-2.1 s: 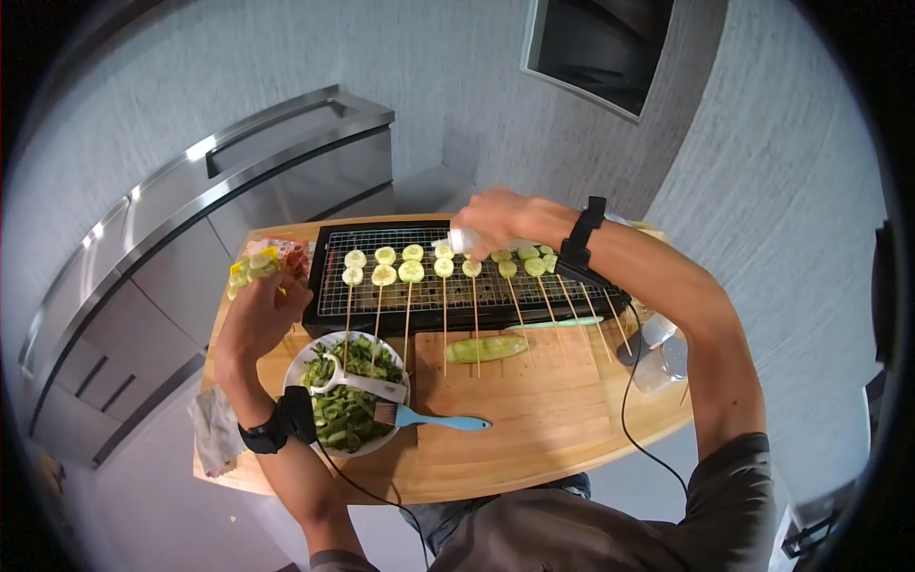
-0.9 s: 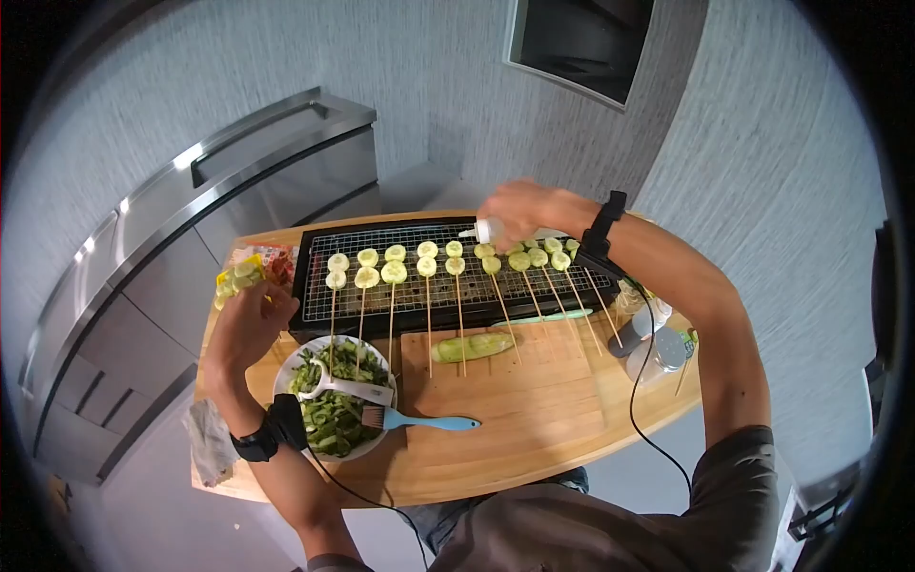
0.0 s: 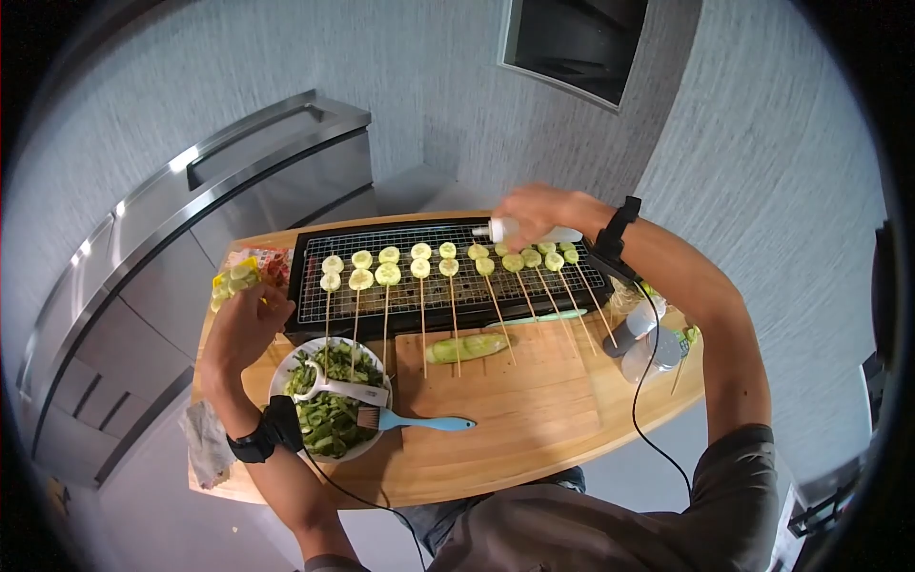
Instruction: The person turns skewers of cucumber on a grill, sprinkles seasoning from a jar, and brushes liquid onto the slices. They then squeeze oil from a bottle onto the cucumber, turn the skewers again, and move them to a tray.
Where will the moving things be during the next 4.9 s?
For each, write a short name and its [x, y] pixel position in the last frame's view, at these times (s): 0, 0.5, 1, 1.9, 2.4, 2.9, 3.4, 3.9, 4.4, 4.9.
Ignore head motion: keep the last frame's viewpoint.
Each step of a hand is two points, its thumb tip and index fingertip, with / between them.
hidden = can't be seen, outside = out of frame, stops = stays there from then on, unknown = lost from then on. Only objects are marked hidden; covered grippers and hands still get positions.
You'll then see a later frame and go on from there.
translucent squeeze bottle of yellow oil: [526, 230] [541, 230] [552, 230] [563, 233] [552, 228] [573, 230] [587, 234] [577, 231] [599, 231] [604, 231]
right hand: [516, 253]/[503, 230] [532, 253]/[515, 228] [541, 252]/[525, 228] [549, 255]/[535, 232] [549, 251]/[529, 225] [573, 250]/[563, 230] [585, 260]/[575, 235] [573, 255]/[563, 231] [595, 258]/[583, 229] [600, 257]/[590, 230]

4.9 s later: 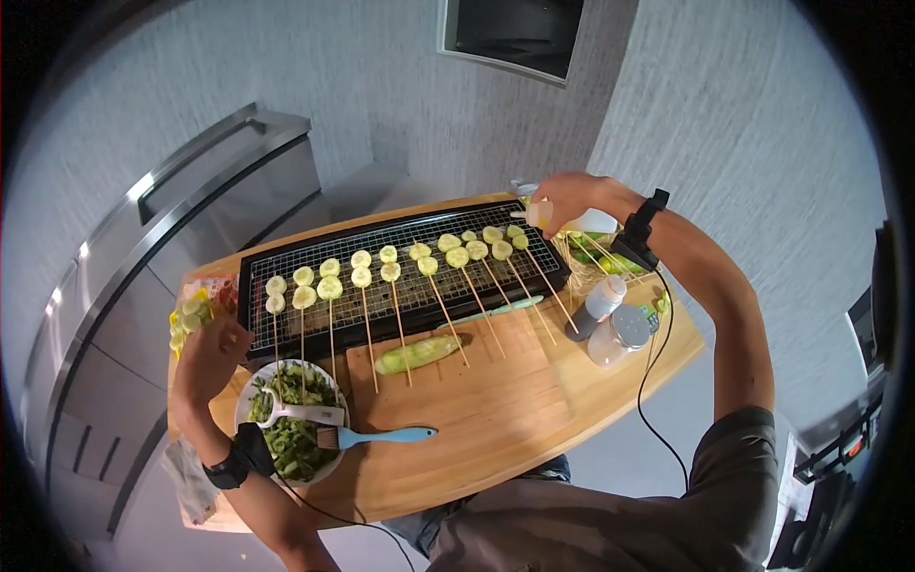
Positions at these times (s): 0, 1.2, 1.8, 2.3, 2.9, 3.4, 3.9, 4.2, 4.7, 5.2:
translucent squeeze bottle of yellow oil: [550, 213] [560, 212] [542, 217] [632, 169] [640, 260] [625, 274] [625, 274] [625, 274] hidden hidden
light blue basting brush: [375, 438] [375, 438] [375, 438] [375, 438] [375, 438] [375, 438] [375, 438] [366, 435] [324, 374] [268, 266]
left hand: [244, 340]/[238, 335] [249, 338]/[243, 337] [251, 338]/[246, 335] [246, 336]/[242, 338] [263, 336]/[259, 338] [257, 334]/[252, 339] [249, 336]/[243, 335] [242, 337]/[235, 338] [245, 339]/[242, 350] [272, 358]/[263, 370]
right hand: [549, 240]/[537, 212] [561, 239]/[551, 207] [540, 241]/[527, 212] [616, 164]/[616, 145] [630, 264]/[632, 244] [636, 267]/[629, 239] [465, 400]/[450, 374] [398, 441]/[398, 415] [351, 375]/[357, 356] [258, 254]/[272, 247]

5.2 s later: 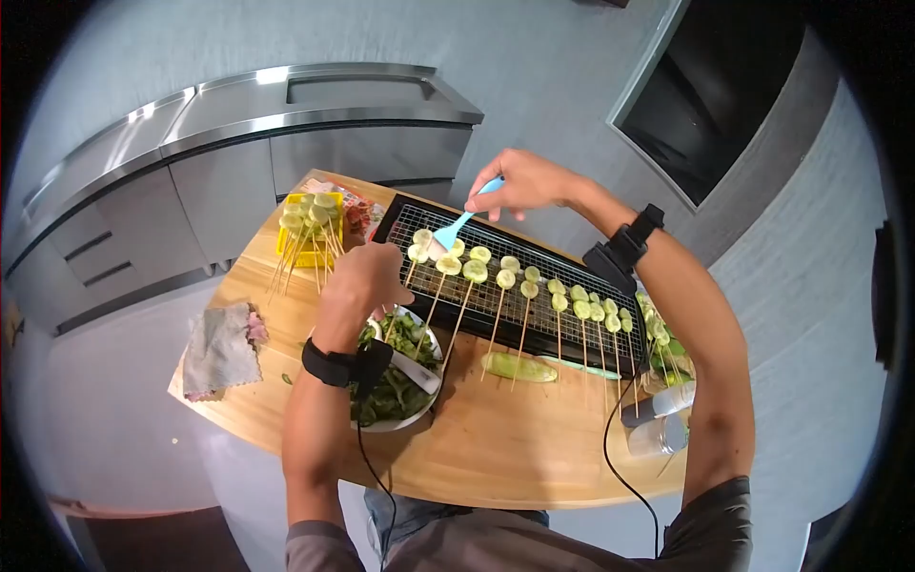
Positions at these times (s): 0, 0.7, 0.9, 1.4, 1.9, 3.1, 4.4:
light blue basting brush: [462, 220] [445, 201] [444, 239] [468, 182] [476, 212] [500, 224] [517, 207]
left hand: [401, 298]/[385, 303] [392, 303]/[385, 307] [392, 300]/[384, 305] [396, 303]/[386, 304] [435, 312]/[417, 316] [434, 314]/[418, 305] [456, 332]/[442, 319]
right hand: [468, 205]/[474, 207] [455, 199]/[456, 190] [450, 232]/[454, 230] [470, 178]/[477, 176] [466, 199]/[482, 208] [492, 195]/[500, 216] [516, 196]/[517, 209]

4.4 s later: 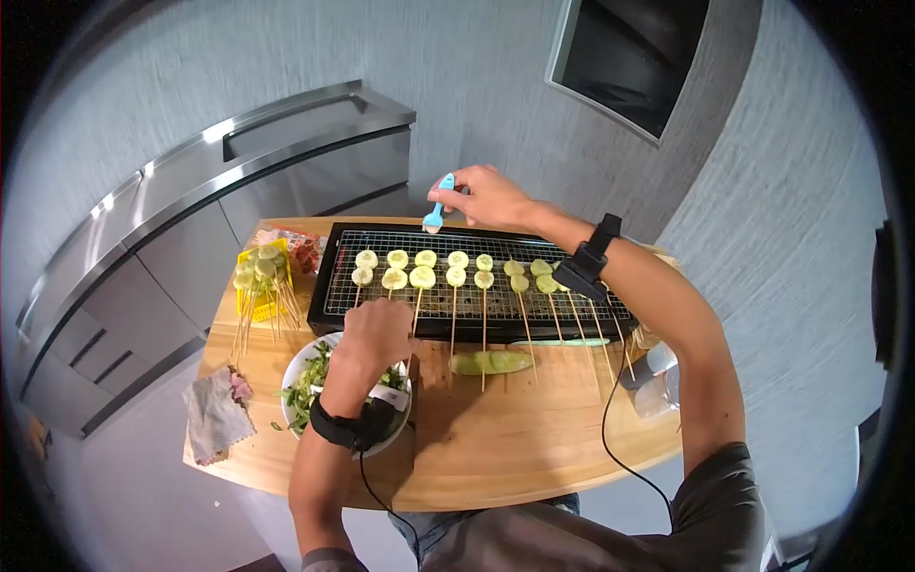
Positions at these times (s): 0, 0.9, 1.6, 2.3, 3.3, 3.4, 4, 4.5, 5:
light blue basting brush: [439, 204] [469, 225] [477, 199] [504, 213] [545, 229] [547, 240] [548, 241] [545, 229] [573, 250]
left hand: [413, 345]/[397, 336] [459, 364]/[438, 358] [454, 362]/[436, 357] [474, 372]/[459, 357] [485, 373]/[473, 356] [484, 372]/[473, 356] [524, 393]/[522, 369] [550, 412]/[552, 376] [565, 407]/[561, 375]
right hand: [430, 195]/[441, 206] [466, 218]/[464, 217] [476, 192]/[483, 202] [500, 205]/[504, 214] [542, 200]/[539, 224] [541, 204]/[542, 232] [548, 230]/[540, 236] [543, 205]/[541, 224] [565, 219]/[566, 242]

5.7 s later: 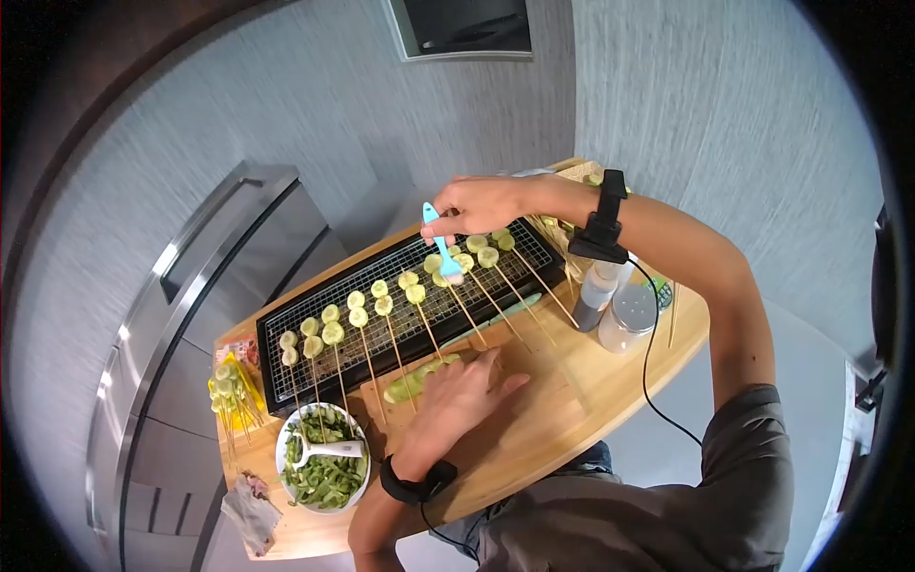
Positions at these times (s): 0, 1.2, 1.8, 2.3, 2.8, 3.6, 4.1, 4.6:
light blue basting brush: [442, 245] [448, 216] [448, 210] [480, 220] [481, 213] [511, 205] [489, 184] [508, 209]
left hand: [519, 381]/[495, 361] [545, 367]/[528, 354] [540, 366]/[519, 356] [574, 358]/[554, 330] [574, 359]/[550, 342] [590, 347]/[568, 311] [601, 348]/[581, 316] [602, 349]/[578, 322]
right hand: [425, 235]/[432, 239] [436, 203]/[445, 211] [435, 193]/[445, 205] [463, 200]/[475, 213] [473, 204]/[475, 210] [493, 183]/[504, 198] [486, 180]/[485, 182] [492, 190]/[500, 203]

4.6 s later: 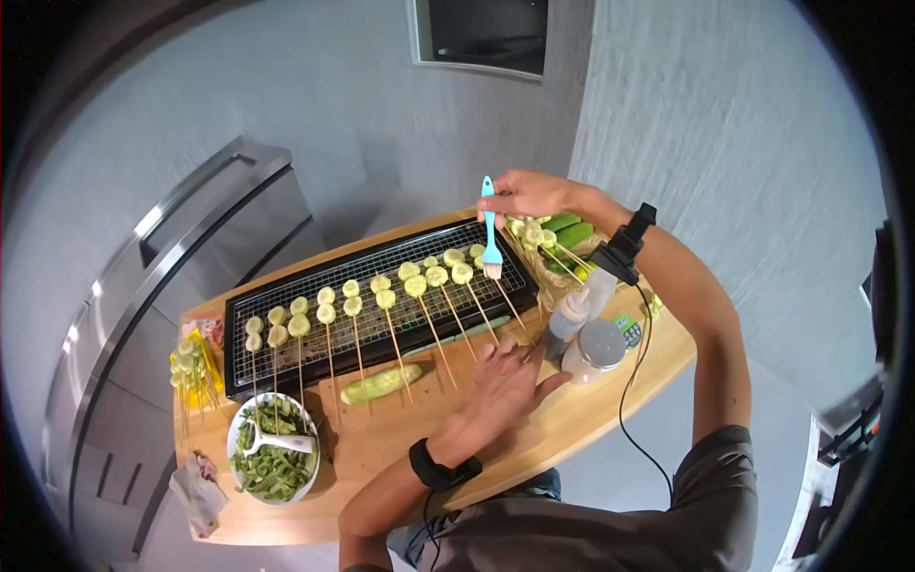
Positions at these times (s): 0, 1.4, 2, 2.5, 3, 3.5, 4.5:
light blue basting brush: [490, 229] [339, 453] stops
left hand: [563, 379]/[543, 350] [237, 360]/[231, 343] [237, 361]/[234, 343] [231, 368]/[226, 360] [236, 375]/[221, 377] [266, 392]/[250, 400] [248, 382]/[250, 394]
right hand: [478, 208]/[484, 222] [355, 456]/[354, 445] [377, 450]/[368, 444] [483, 291]/[475, 280] [506, 311]/[500, 284] [523, 322]/[512, 292] [507, 317]/[508, 300]

